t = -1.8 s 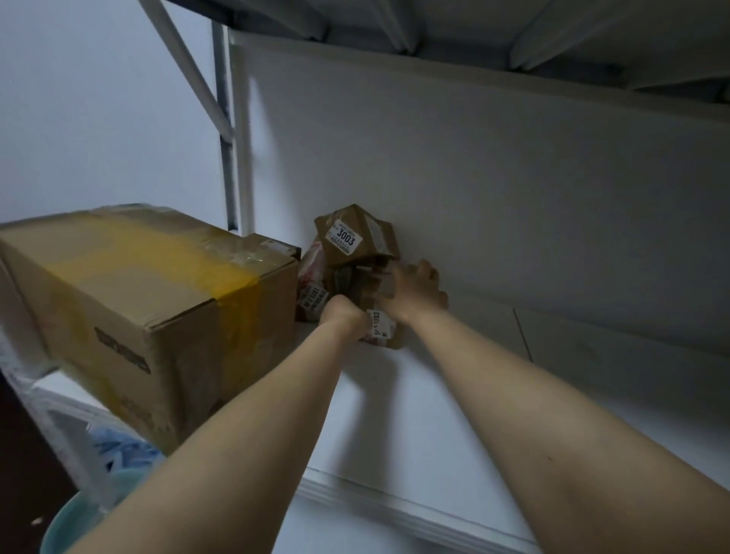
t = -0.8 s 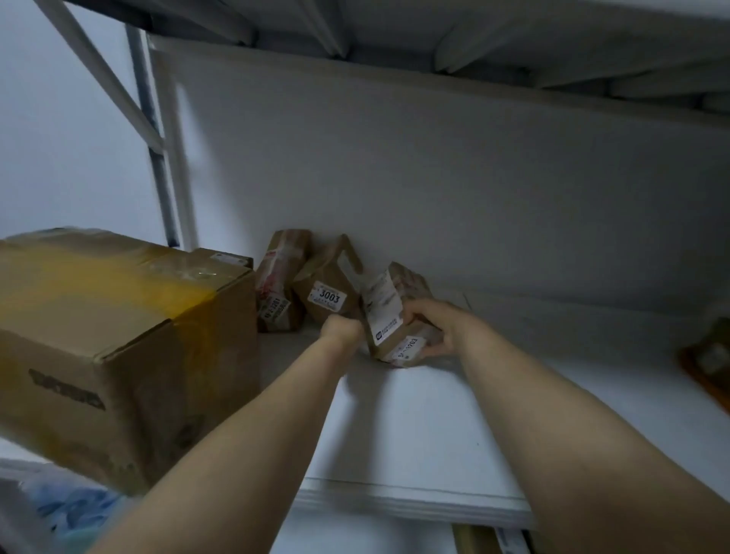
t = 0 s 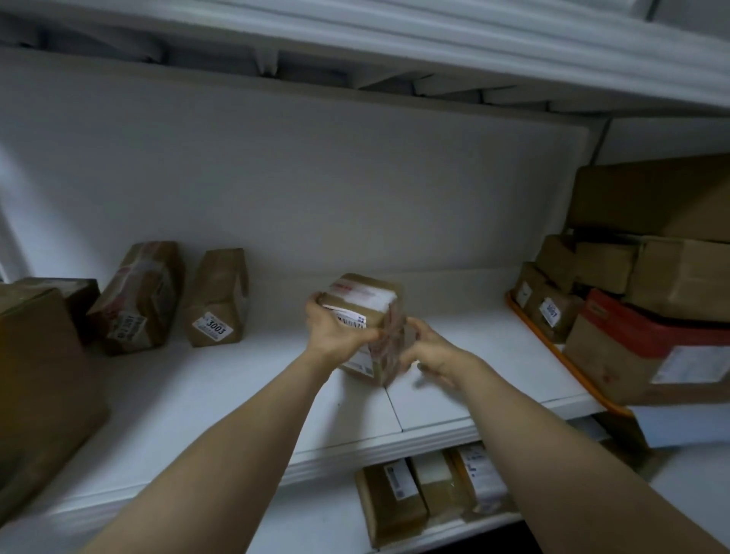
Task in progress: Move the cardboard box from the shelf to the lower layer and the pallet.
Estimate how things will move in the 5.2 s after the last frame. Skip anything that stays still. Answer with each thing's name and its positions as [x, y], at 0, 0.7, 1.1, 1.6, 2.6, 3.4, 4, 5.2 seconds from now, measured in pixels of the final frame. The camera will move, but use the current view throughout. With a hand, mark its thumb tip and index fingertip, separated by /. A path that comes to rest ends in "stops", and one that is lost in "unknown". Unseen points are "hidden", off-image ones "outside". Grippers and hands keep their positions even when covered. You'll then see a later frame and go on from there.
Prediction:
small taped parcel with white labels: [363, 326] [429, 325] [432, 331] [445, 331] [489, 353] [542, 358] [570, 401] outside
left hand: [387, 336]/[331, 299] [436, 356]/[374, 268] [401, 369]/[360, 291] [426, 347]/[411, 324] [474, 318]/[424, 279] [526, 321]/[502, 333] [568, 349]/[527, 369] outside
right hand: [395, 365]/[393, 321] [436, 342]/[438, 322] [462, 387]/[456, 318] [478, 352]/[460, 345] [533, 349]/[510, 355] [544, 401]/[574, 361] [590, 450]/[599, 398] outside

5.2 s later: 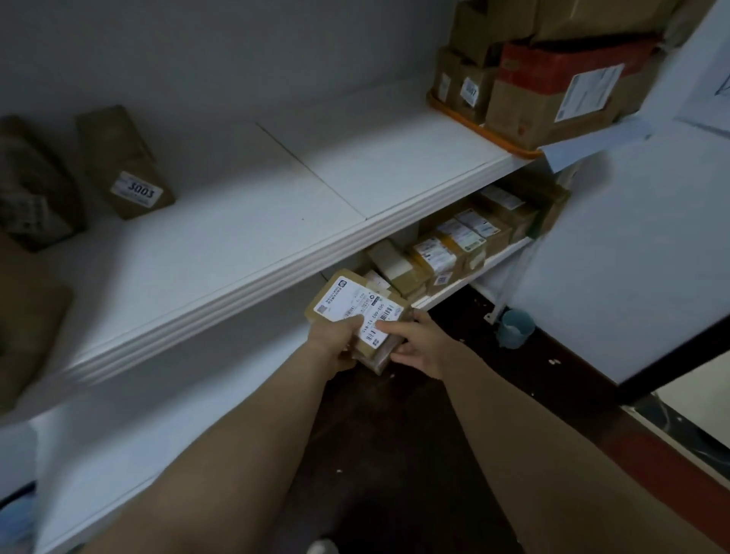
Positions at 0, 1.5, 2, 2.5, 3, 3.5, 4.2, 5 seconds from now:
small taped parcel with white labels: [358, 316] [331, 317] stops
large cardboard box with yellow tape: [25, 320] [25, 320] [25, 320] [25, 320] outside outside [44, 270] [99, 213]
left hand: [363, 320]/[356, 322] [324, 325]/[316, 324] [361, 325]/[368, 324] [211, 241]/[229, 241] outside outside outside outside
right hand: [374, 328]/[389, 313] [349, 339]/[347, 337] [372, 314]/[370, 314] [250, 247]/[243, 257] outside outside outside [70, 233]/[121, 192]

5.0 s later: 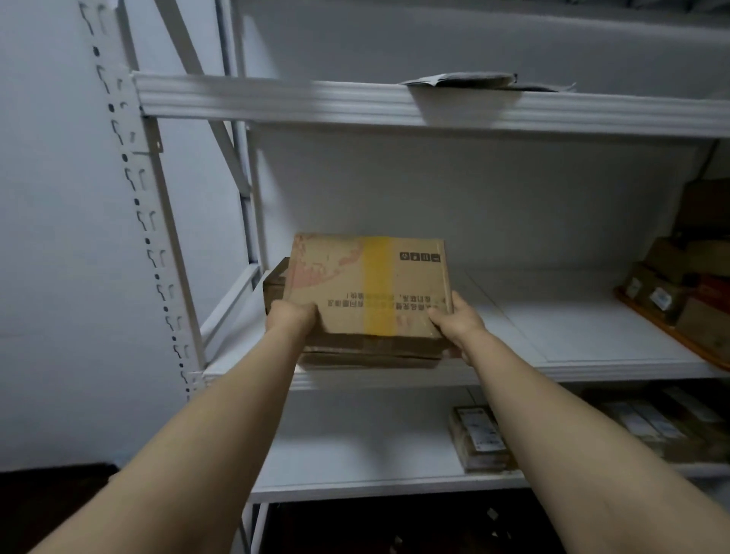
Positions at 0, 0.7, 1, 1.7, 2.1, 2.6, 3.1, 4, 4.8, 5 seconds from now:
large cardboard box with yellow tape: [367, 297] [395, 326] [394, 329] [455, 302] [438, 306] [395, 315] [399, 316] [423, 427] [404, 529] [383, 505]
left hand: [315, 301]/[300, 306] [320, 273]/[316, 291] [312, 293]/[321, 311] [414, 249]/[425, 225] [416, 235]/[392, 247] [318, 307]/[319, 315] [311, 311]/[316, 316] [331, 340]/[345, 405] [327, 507]/[329, 516] [307, 493]/[305, 507]
right hand: [426, 309]/[440, 298] [471, 293]/[472, 303] [463, 326]/[459, 325] [541, 312]/[545, 332] [518, 297]/[520, 328] [495, 312]/[483, 286] [477, 293]/[475, 299] [550, 373]/[524, 402] [509, 499]/[511, 509] [481, 502]/[484, 507]

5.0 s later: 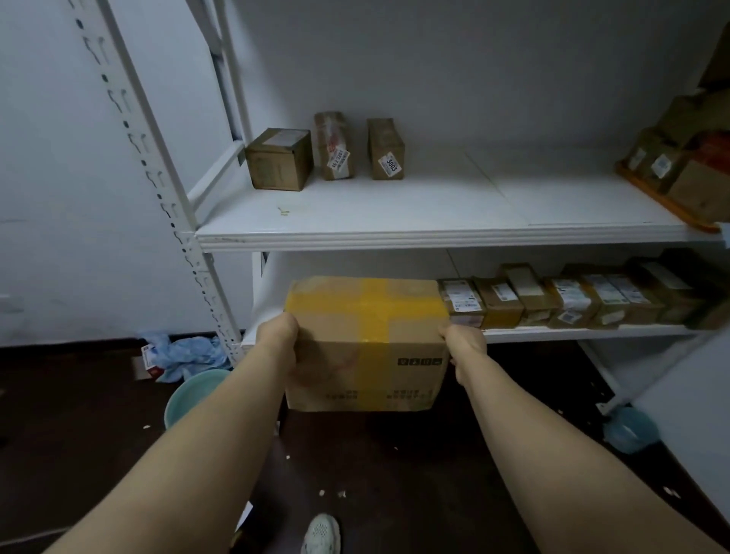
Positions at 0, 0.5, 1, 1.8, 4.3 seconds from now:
large cardboard box with yellow tape: [366, 343] [330, 302] [324, 294] [315, 296] [263, 294]
left hand: [295, 321]/[295, 333] [270, 297]/[268, 301] [280, 296]/[265, 297] [300, 298]/[292, 303] [240, 309]/[241, 310]
right hand: [445, 327]/[448, 334] [387, 293]/[386, 289] [378, 291]/[377, 290] [341, 297]/[367, 279] [298, 307]/[295, 313]

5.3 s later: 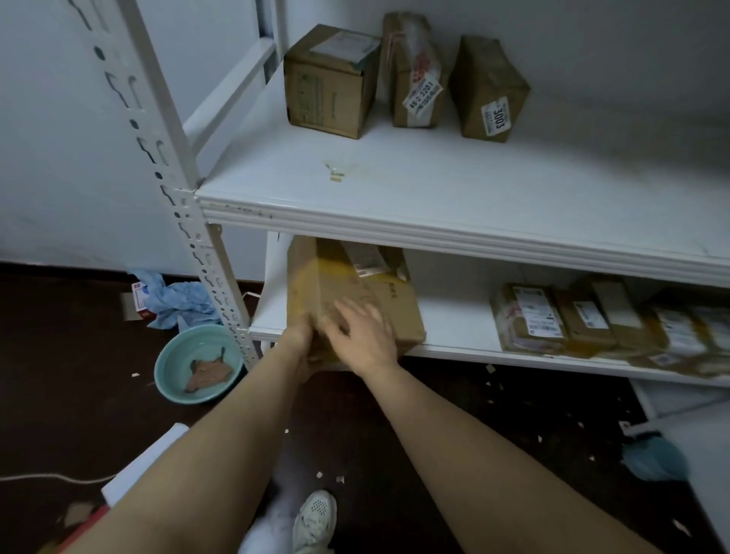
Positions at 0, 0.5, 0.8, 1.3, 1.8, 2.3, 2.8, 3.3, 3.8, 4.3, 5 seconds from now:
large cardboard box with yellow tape: [354, 297] [350, 303] [362, 305] [368, 308] [342, 304] [298, 289] [302, 298] stops
small brown box with shipping label: [332, 80] [332, 80] [332, 80] [332, 80] [332, 80] [332, 80] [332, 80] [332, 80] [334, 86] [328, 81] [427, 115]
left hand: [310, 315]/[328, 327] [347, 360]/[350, 353] [321, 314]/[322, 321] [317, 317]/[259, 287] [329, 325]/[263, 282] [290, 307]/[245, 272] [341, 292]/[313, 279] [346, 137]/[324, 117] [278, 51]/[271, 47] [307, 58]/[303, 70] [423, 138]/[403, 118]
right hand: [328, 314]/[337, 295] [357, 328]/[375, 309] [379, 346]/[397, 297] [391, 296]/[403, 283] [357, 299]/[375, 307] [318, 299]/[338, 288] [363, 297]/[368, 304] [400, 152]/[388, 163] [366, 57]/[368, 63] [350, 72]/[346, 81] [488, 151]/[475, 127]

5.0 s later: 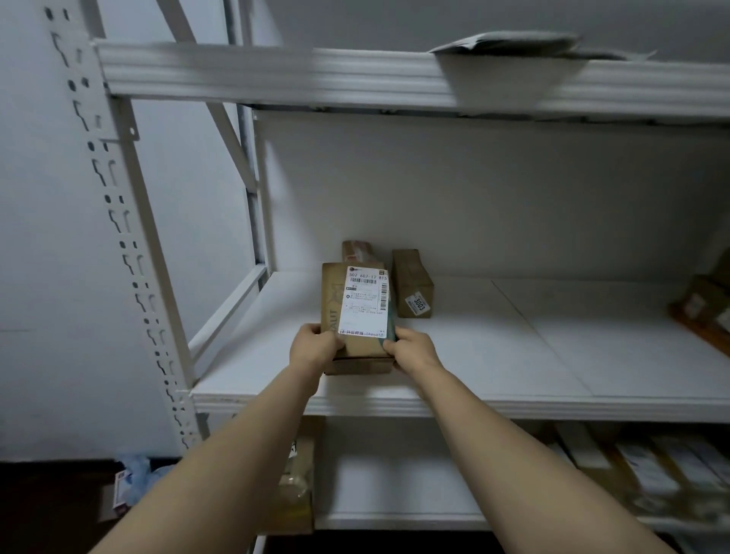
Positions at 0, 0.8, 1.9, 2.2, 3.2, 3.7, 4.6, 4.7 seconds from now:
small brown box with shipping label: [357, 316] [407, 321] [456, 302] [498, 293] [722, 309] [708, 250] [713, 222] outside
left hand: [341, 344]/[331, 329] [401, 332]/[374, 322] [446, 289]/[439, 288] [497, 276]/[485, 282] outside outside [708, 190]/[677, 207] outside/[700, 202]
right hand: [385, 346]/[379, 329] [411, 338]/[431, 325] [480, 307]/[453, 317] [526, 301]/[506, 306] outside outside outside outside

